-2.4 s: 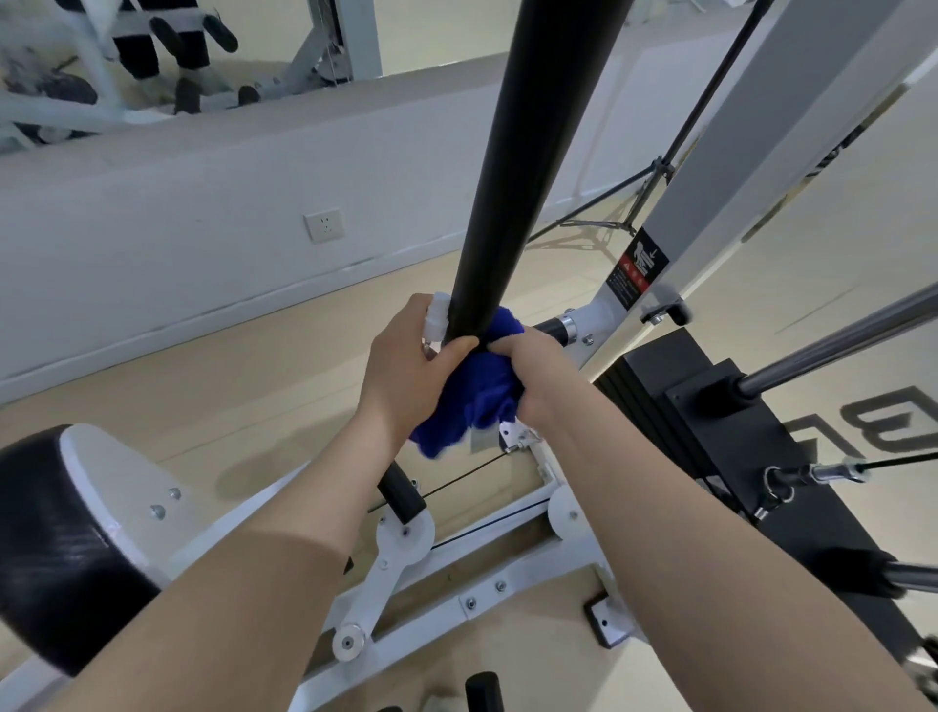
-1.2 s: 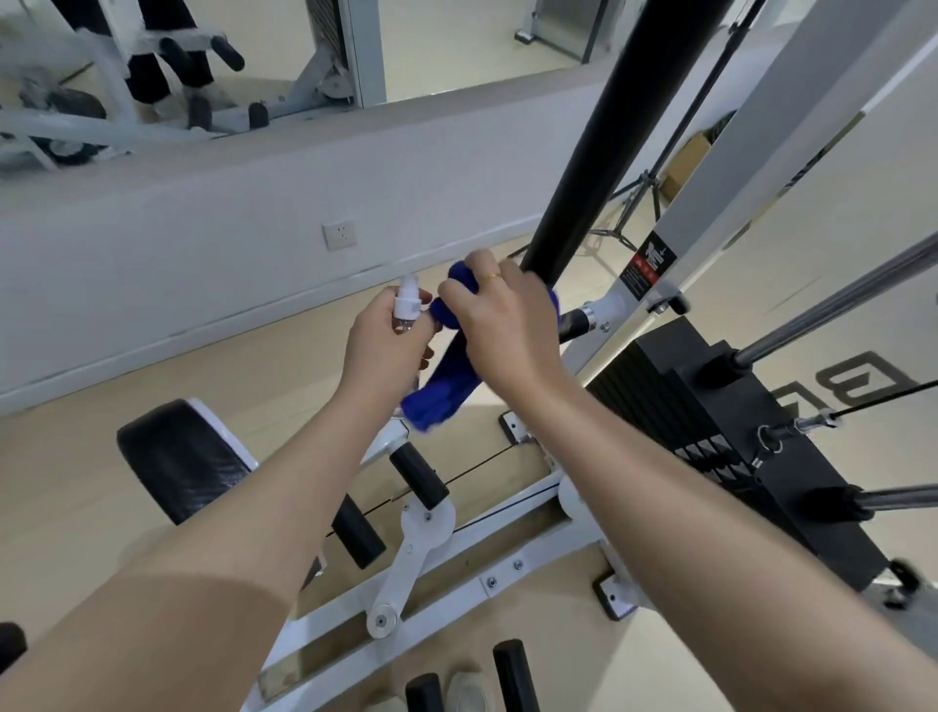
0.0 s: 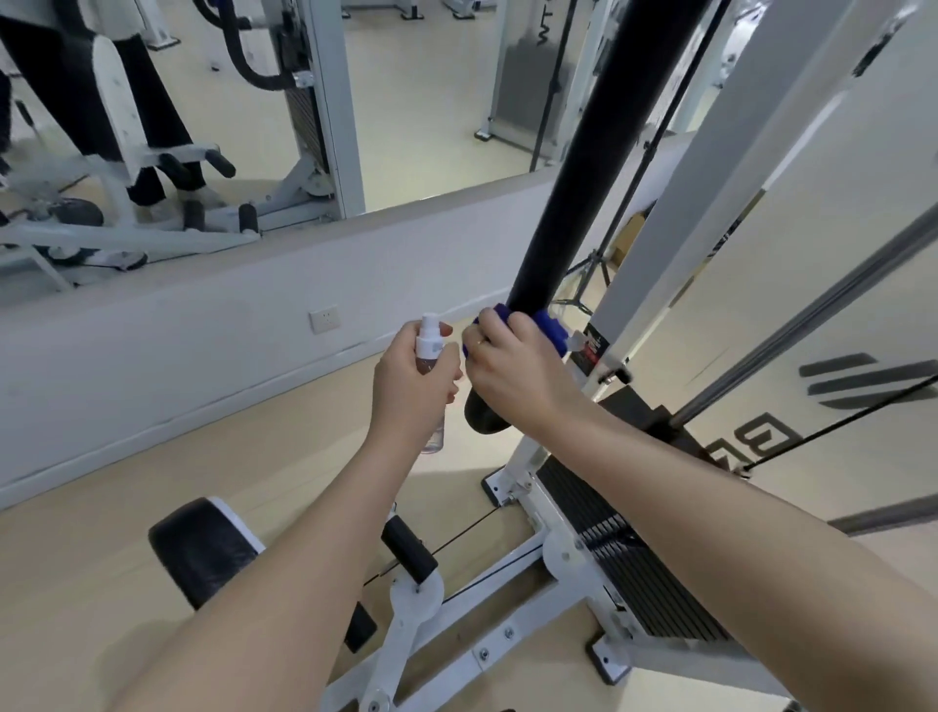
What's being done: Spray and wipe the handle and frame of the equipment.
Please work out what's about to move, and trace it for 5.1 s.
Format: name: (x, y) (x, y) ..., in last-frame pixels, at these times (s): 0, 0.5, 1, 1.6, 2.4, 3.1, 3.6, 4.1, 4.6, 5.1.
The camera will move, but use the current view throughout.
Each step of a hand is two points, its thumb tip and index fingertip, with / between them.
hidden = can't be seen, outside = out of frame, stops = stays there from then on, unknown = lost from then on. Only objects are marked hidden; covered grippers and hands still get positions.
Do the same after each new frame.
small clear spray bottle: (431, 379) (480, 273) (579, 117) (636, 76) (653, 46) (638, 60) (568, 207) (507, 370) (491, 403) (470, 432)
blue towel: (536, 329) (568, 243) (659, 100) (702, 53) outside outside (630, 170) (543, 431) (511, 406) (555, 458)
left hand: (445, 347)/(452, 336) (505, 243)/(511, 228) (621, 92)/(627, 12) (691, 42)/outside (714, 15)/outside (683, 46)/outside (605, 190)/(626, 117) (528, 361)/(535, 332) (512, 391)/(487, 340) (488, 424)/(479, 398)
right hand: (508, 374)/(507, 376) (570, 220)/(557, 227) (698, 16)/outside outside outside outside (649, 52)/(654, 67) (524, 363)/(529, 365) (502, 386)/(500, 377) (565, 421)/(575, 418)

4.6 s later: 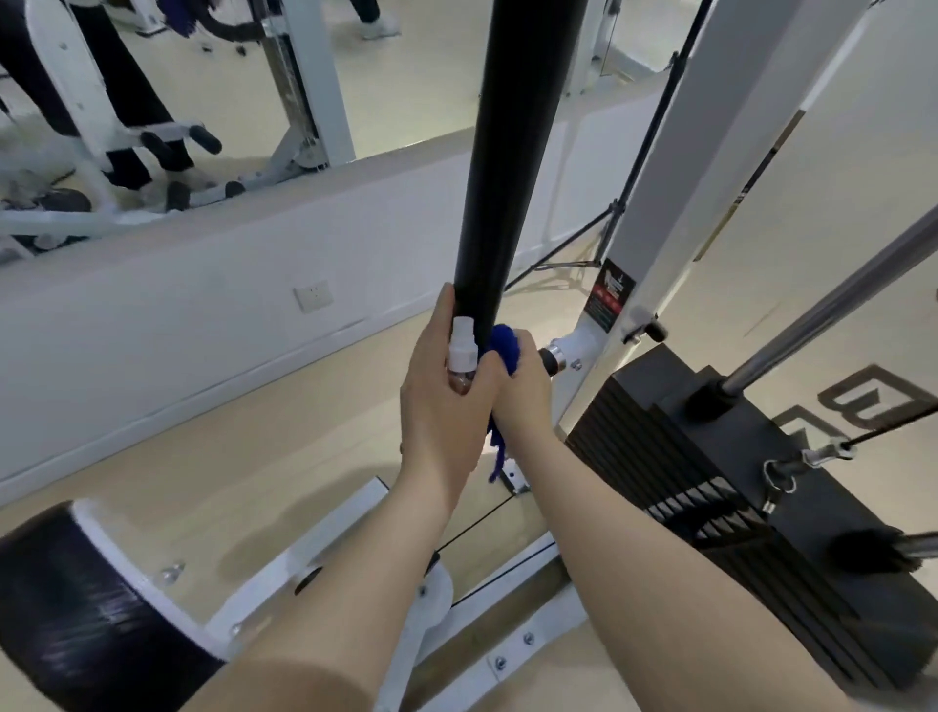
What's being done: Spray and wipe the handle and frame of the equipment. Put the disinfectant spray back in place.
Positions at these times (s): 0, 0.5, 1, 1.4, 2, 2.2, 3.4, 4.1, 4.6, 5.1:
small clear spray bottle: (462, 367) (434, 414) (380, 565) outside hidden hidden hidden hidden hidden hidden
blue towel: (503, 374) (568, 441) (505, 518) (485, 680) outside hidden hidden outside outside hidden
left hand: (492, 349)/(452, 277) (464, 398)/(452, 364) (432, 477)/(436, 494) (356, 666)/(376, 677) unknown
right hand: (489, 349)/(486, 337) (580, 394)/(592, 390) (494, 459)/(485, 439) (457, 567)/(459, 549) outside unknown

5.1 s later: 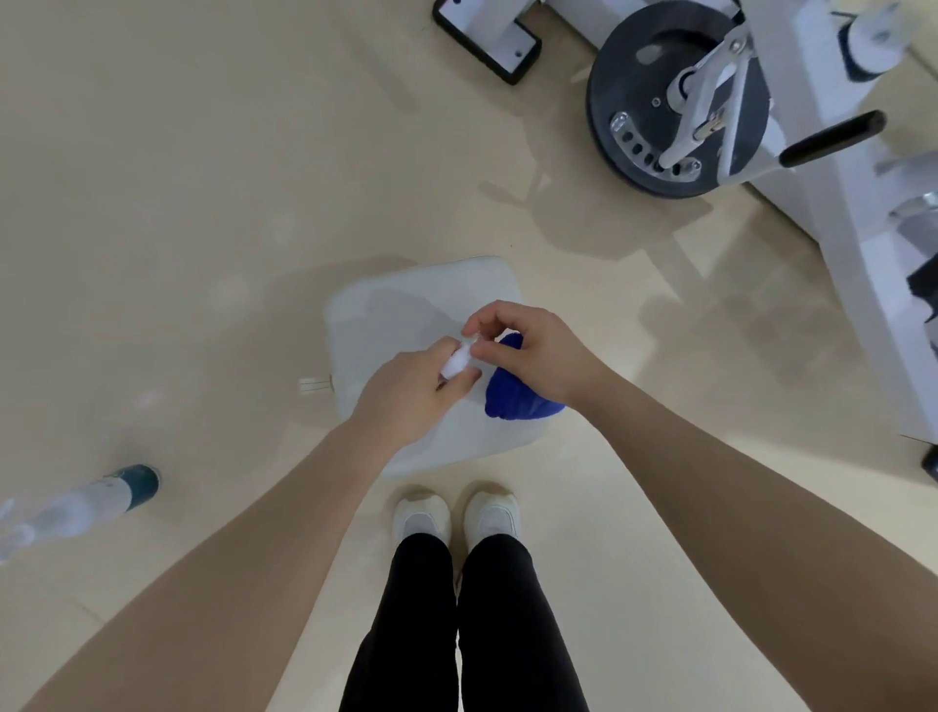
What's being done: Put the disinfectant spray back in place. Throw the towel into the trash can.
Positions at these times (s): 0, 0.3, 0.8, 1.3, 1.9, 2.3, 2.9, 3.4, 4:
small clear spray bottle: (448, 368) (469, 361) (472, 355) (433, 346) hidden hidden hidden hidden hidden
blue towel: (517, 388) (540, 381) (543, 376) (578, 372) (670, 391) hidden hidden hidden hidden
small clear bottle cap: (473, 342) (489, 346) (484, 347) (454, 327) hidden hidden hidden hidden hidden
left hand: (472, 363)/(459, 361) (497, 358)/(472, 342) (497, 350)/(472, 330) (449, 337)/(434, 319) (559, 309)/(524, 260) unknown
right hand: (475, 348)/(466, 340) (489, 348)/(485, 343) (477, 329)/(485, 335) (545, 309)/(548, 302) (691, 280)/(653, 295) unknown

